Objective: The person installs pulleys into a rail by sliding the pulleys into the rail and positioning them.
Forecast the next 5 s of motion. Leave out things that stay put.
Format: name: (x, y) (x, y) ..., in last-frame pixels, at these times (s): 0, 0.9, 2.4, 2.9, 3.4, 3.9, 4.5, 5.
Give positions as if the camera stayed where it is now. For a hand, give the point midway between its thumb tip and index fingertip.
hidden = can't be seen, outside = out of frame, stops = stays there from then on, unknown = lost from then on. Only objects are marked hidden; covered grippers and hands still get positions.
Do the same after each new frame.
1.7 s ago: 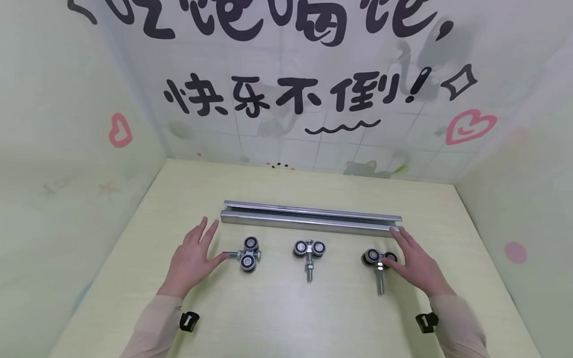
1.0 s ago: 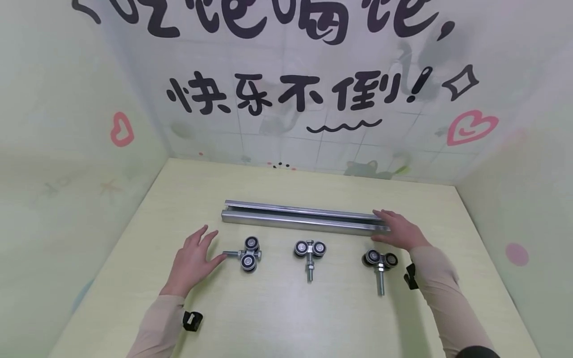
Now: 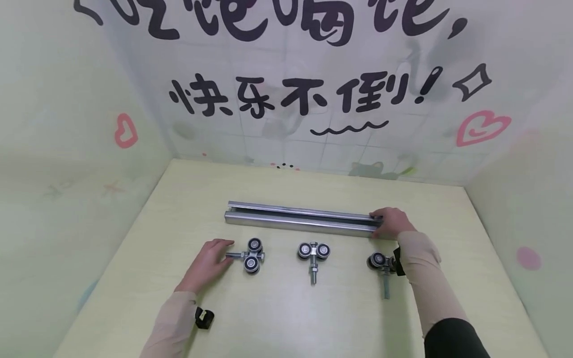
left hand: (226, 250) (223, 254) (248, 246) (249, 246) (248, 247) (244, 240) (235, 237) (235, 237)

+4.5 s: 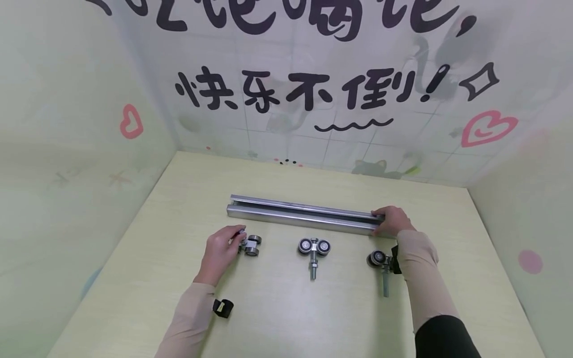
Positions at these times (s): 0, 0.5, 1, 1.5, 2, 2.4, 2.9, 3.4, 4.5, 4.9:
metal four-wheel pulley with bolt: (251, 245) (251, 245) (251, 246) (250, 245) (242, 240) (229, 235) (215, 226) (213, 217) (219, 203) (222, 203)
left hand: (238, 231) (238, 230) (237, 235) (237, 234) (228, 228) (215, 221) (199, 212) (197, 203) (205, 188) (211, 188)

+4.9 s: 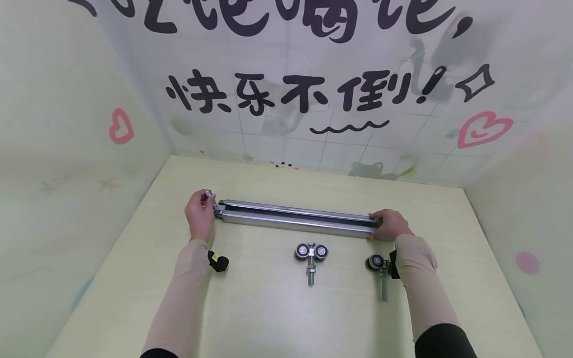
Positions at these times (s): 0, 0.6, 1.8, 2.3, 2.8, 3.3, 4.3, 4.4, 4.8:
metal four-wheel pulley with bolt: (217, 208) (223, 203) (241, 206) (246, 205) stops
left hand: (205, 193) (215, 194) (235, 198) (239, 199) (243, 200) (237, 210) (237, 216) stops
right hand: (362, 225) (363, 225) (362, 226) (362, 225) (362, 226) (362, 226) (352, 224) (343, 218) (281, 202)

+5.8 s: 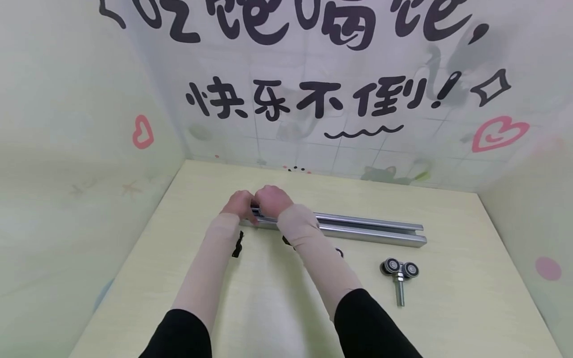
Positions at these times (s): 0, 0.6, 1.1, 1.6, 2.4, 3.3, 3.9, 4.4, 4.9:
metal four-wheel pulley with bolt: hidden hidden (269, 212) (278, 213) (282, 212) (318, 216) (347, 219) (368, 221) (384, 222)
right hand: (256, 206) (255, 204) (265, 206) (275, 208) (282, 207) (319, 208) (352, 210) (374, 212) (389, 214)

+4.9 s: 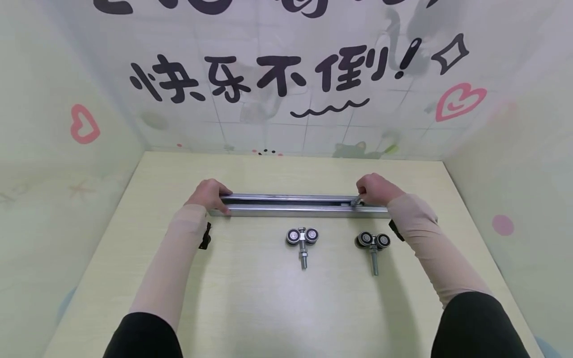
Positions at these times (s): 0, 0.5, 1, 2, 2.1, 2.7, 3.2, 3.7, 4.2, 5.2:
metal four-wheel pulley with bolt: (355, 202) (369, 202) (381, 202) hidden hidden (388, 199) stops
left hand: (223, 204) (223, 204) (223, 203) (224, 204) (223, 204) (222, 205) (225, 204) (282, 231) (297, 259) (297, 265)
right hand: (359, 193) (373, 194) (386, 195) (353, 198) (344, 200) (333, 207) stops

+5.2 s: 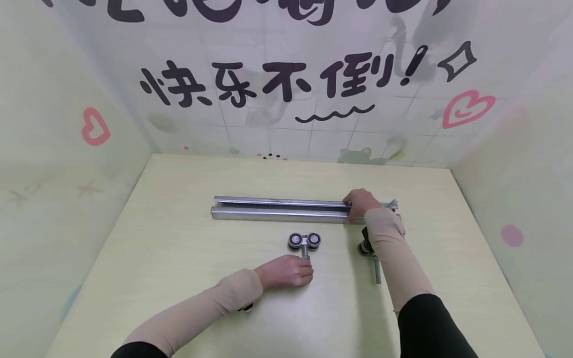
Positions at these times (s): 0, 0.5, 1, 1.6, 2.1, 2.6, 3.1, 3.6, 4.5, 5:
metal four-wheel pulley with bolt: (304, 245) (304, 252) (312, 253) (309, 256) (309, 255) (308, 255) (306, 253) (284, 244) (247, 242) (231, 238)
left hand: (299, 269) (304, 277) (299, 252) (302, 247) (300, 249) (299, 250) (295, 246) (272, 238) (235, 236) (218, 232)

